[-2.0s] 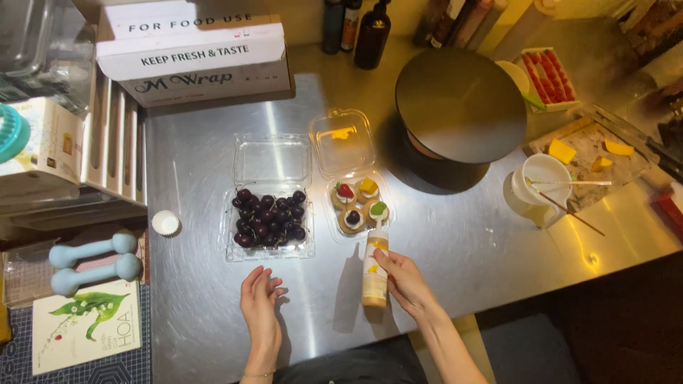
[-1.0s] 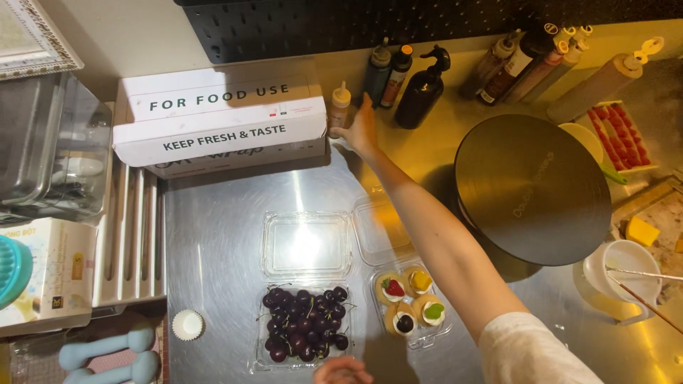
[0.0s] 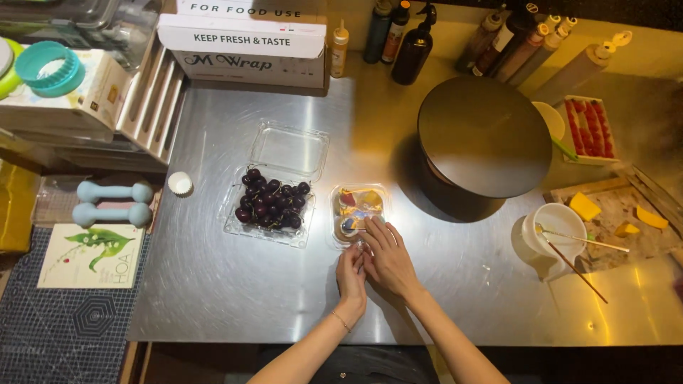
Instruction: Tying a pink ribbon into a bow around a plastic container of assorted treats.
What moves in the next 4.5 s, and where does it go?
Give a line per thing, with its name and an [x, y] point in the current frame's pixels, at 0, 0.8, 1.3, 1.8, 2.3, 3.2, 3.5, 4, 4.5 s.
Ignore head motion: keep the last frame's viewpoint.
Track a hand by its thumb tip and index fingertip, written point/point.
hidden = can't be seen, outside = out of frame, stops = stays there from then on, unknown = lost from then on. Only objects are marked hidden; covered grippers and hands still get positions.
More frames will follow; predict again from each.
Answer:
clear plastic container of fruit-topped treats: [361, 213] [360, 213] [361, 211] [329, 239] stops
left hand: [345, 252]/[356, 246] [357, 235]/[356, 240] [354, 237]/[353, 238] [327, 329]/[327, 321] outside outside outside outside outside
right hand: [367, 256]/[362, 229] [414, 239]/[419, 215] [423, 250]/[424, 233] [302, 273]/[290, 266] outside outside outside outside outside

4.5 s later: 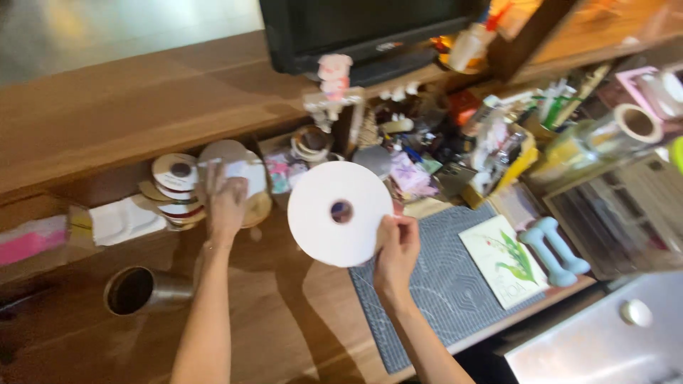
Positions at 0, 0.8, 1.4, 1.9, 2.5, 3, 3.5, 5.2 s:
white spool of pink ribbon: [340, 213] outside outside outside outside outside stops
small white ribbon spool: [225, 165] [328, 283] outside outside hidden hidden hidden hidden
left hand: [244, 185]/[241, 181] outside unknown
right hand: [391, 219]/[390, 223] outside outside outside outside outside outside unknown

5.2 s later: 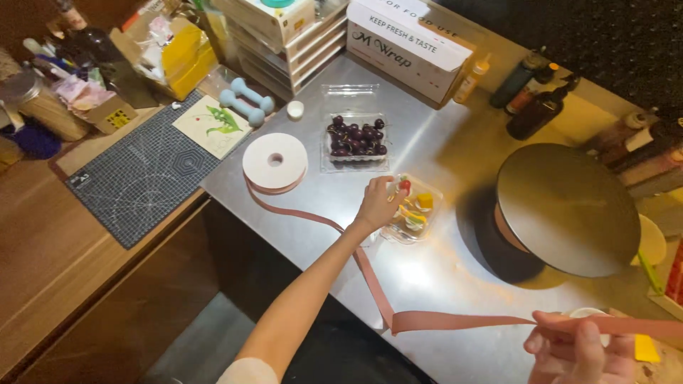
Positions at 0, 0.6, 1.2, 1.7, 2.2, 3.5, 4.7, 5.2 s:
clear plastic container of fruit-topped treats: [410, 209] [403, 227] [407, 248] stops
length of pink ribbon: hidden [484, 338] [446, 288] [413, 292] [373, 260] [401, 242] [340, 196] [87, 89]
left hand: [401, 192]/[391, 180] [395, 221]/[370, 212] [430, 309]/[434, 299] [294, 325]/[307, 327] [347, 254]/[356, 240] [368, 245]/[366, 241] [253, 196]/[260, 175] outside

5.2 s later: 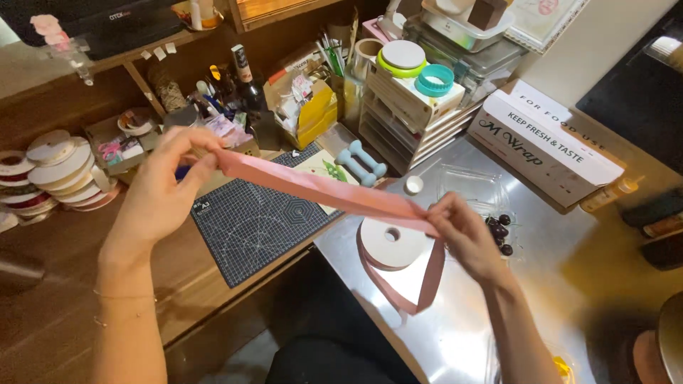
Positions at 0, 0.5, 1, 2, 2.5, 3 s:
length of pink ribbon: [326, 190] [544, 142] [526, 119] [570, 341] outside outside
left hand: [222, 159]/[229, 151] [400, 189]/[405, 195] [483, 91]/[491, 87] [496, 291]/[510, 269] outside outside
right hand: [434, 218]/[430, 220] [678, 52]/[670, 53] [572, 173]/[578, 172] outside outside outside

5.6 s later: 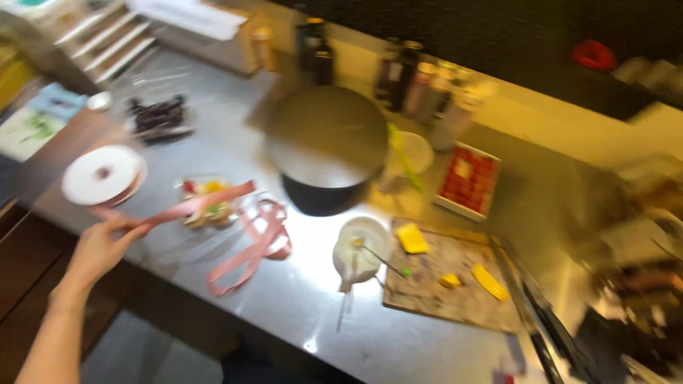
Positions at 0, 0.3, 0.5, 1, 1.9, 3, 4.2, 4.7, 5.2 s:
length of pink ribbon: [254, 243] [241, 233] [226, 207] [147, 173] [155, 176] [171, 185] [159, 257] [169, 323] [134, 382]
yellow-handled scissors: hidden hidden [204, 244] [113, 190] [57, 165] [92, 147] [97, 164] stops
left hand: [144, 230]/[143, 226] [105, 207]/[110, 204] [88, 192]/[101, 178] [54, 166]/[79, 142] [83, 168]/[92, 172] [92, 214]/[99, 226] [140, 318]/[193, 302] [144, 317]/[163, 301] outside

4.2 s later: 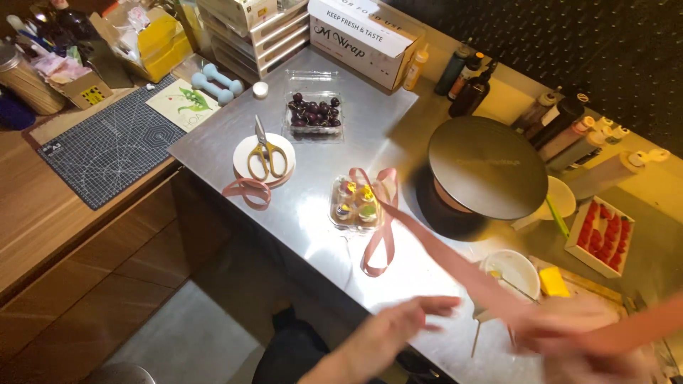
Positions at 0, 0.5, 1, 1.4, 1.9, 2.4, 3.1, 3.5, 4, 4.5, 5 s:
length of pink ribbon: [443, 256] [368, 312] [334, 360] [296, 333] [266, 308] [268, 295] [290, 296] [273, 271] [344, 254] [312, 214] [289, 183]
left hand: [415, 307]/[444, 303] [347, 300]/[362, 290] [193, 277]/[212, 265] [288, 332]/[311, 321] [224, 239]/[241, 238] [197, 204]/[220, 205] [267, 328]/[283, 331] [258, 306]/[270, 300] [223, 267]/[223, 275] [289, 213]/[288, 219] [253, 164]/[253, 166]

